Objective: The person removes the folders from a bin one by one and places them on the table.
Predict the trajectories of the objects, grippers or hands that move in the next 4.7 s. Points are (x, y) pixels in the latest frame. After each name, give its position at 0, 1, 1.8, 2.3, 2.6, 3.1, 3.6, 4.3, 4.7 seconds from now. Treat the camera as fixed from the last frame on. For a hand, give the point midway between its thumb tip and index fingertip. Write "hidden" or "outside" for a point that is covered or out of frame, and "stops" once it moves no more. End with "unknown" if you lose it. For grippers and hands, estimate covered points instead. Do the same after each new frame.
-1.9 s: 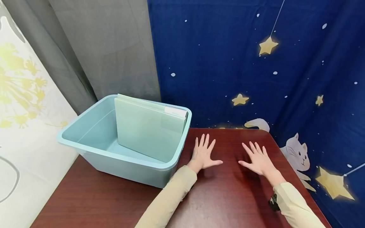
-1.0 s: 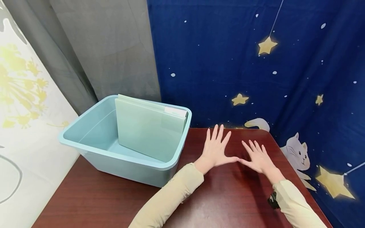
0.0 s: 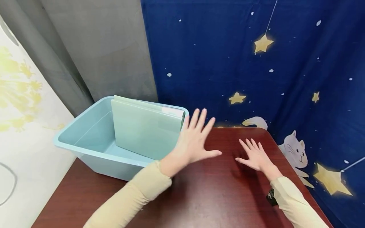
left hand: (214, 135) (125, 111) (64, 125) (61, 131) (63, 131) (67, 133) stops
right hand: (236, 150) (234, 148) (229, 141) (219, 133) (213, 130) (208, 128) (199, 123) (191, 118) (181, 116)

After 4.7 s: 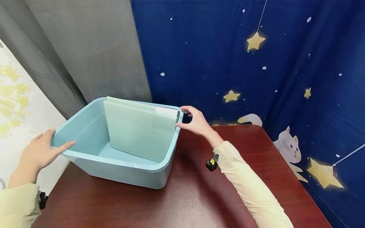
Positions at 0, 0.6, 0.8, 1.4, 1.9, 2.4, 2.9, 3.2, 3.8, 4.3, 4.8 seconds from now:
plain pale green folder: (139, 132) (139, 132) (139, 132) (140, 132) (138, 132) (136, 132) (139, 126) (140, 124) (142, 117) (143, 111) (154, 98)
right hand: (175, 116) (167, 116) (166, 117) (165, 120) (161, 121) (160, 117) (163, 111) (164, 107) (169, 100) (173, 93) (189, 84)

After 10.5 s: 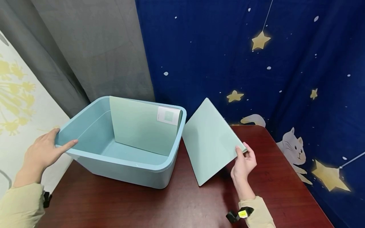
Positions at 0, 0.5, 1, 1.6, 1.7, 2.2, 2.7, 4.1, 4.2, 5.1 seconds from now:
plain pale green folder: (210, 141) (208, 145) (207, 148) (208, 150) (208, 150) (209, 153) (209, 154) (206, 157) stops
right hand: (237, 144) (234, 149) (232, 153) (234, 157) (234, 158) (234, 160) (234, 161) (231, 149) (230, 147) (219, 129)

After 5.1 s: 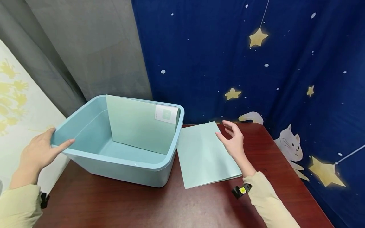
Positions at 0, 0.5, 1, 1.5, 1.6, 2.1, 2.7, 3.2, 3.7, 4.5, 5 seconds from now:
right hand: (217, 127) (201, 114) (194, 108) (185, 107) (182, 107) (175, 108) (170, 108) (170, 109) (167, 112) (163, 111) (165, 106)

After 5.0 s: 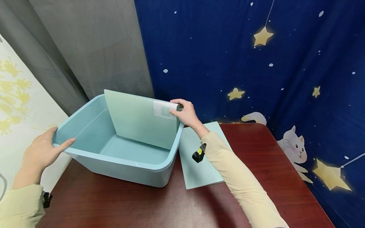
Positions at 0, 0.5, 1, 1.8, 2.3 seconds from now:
pale green folder with white label: (142, 122) (143, 113) (143, 105) (149, 87) (158, 71)
right hand: (167, 105) (170, 96) (174, 88) (185, 75) (201, 66)

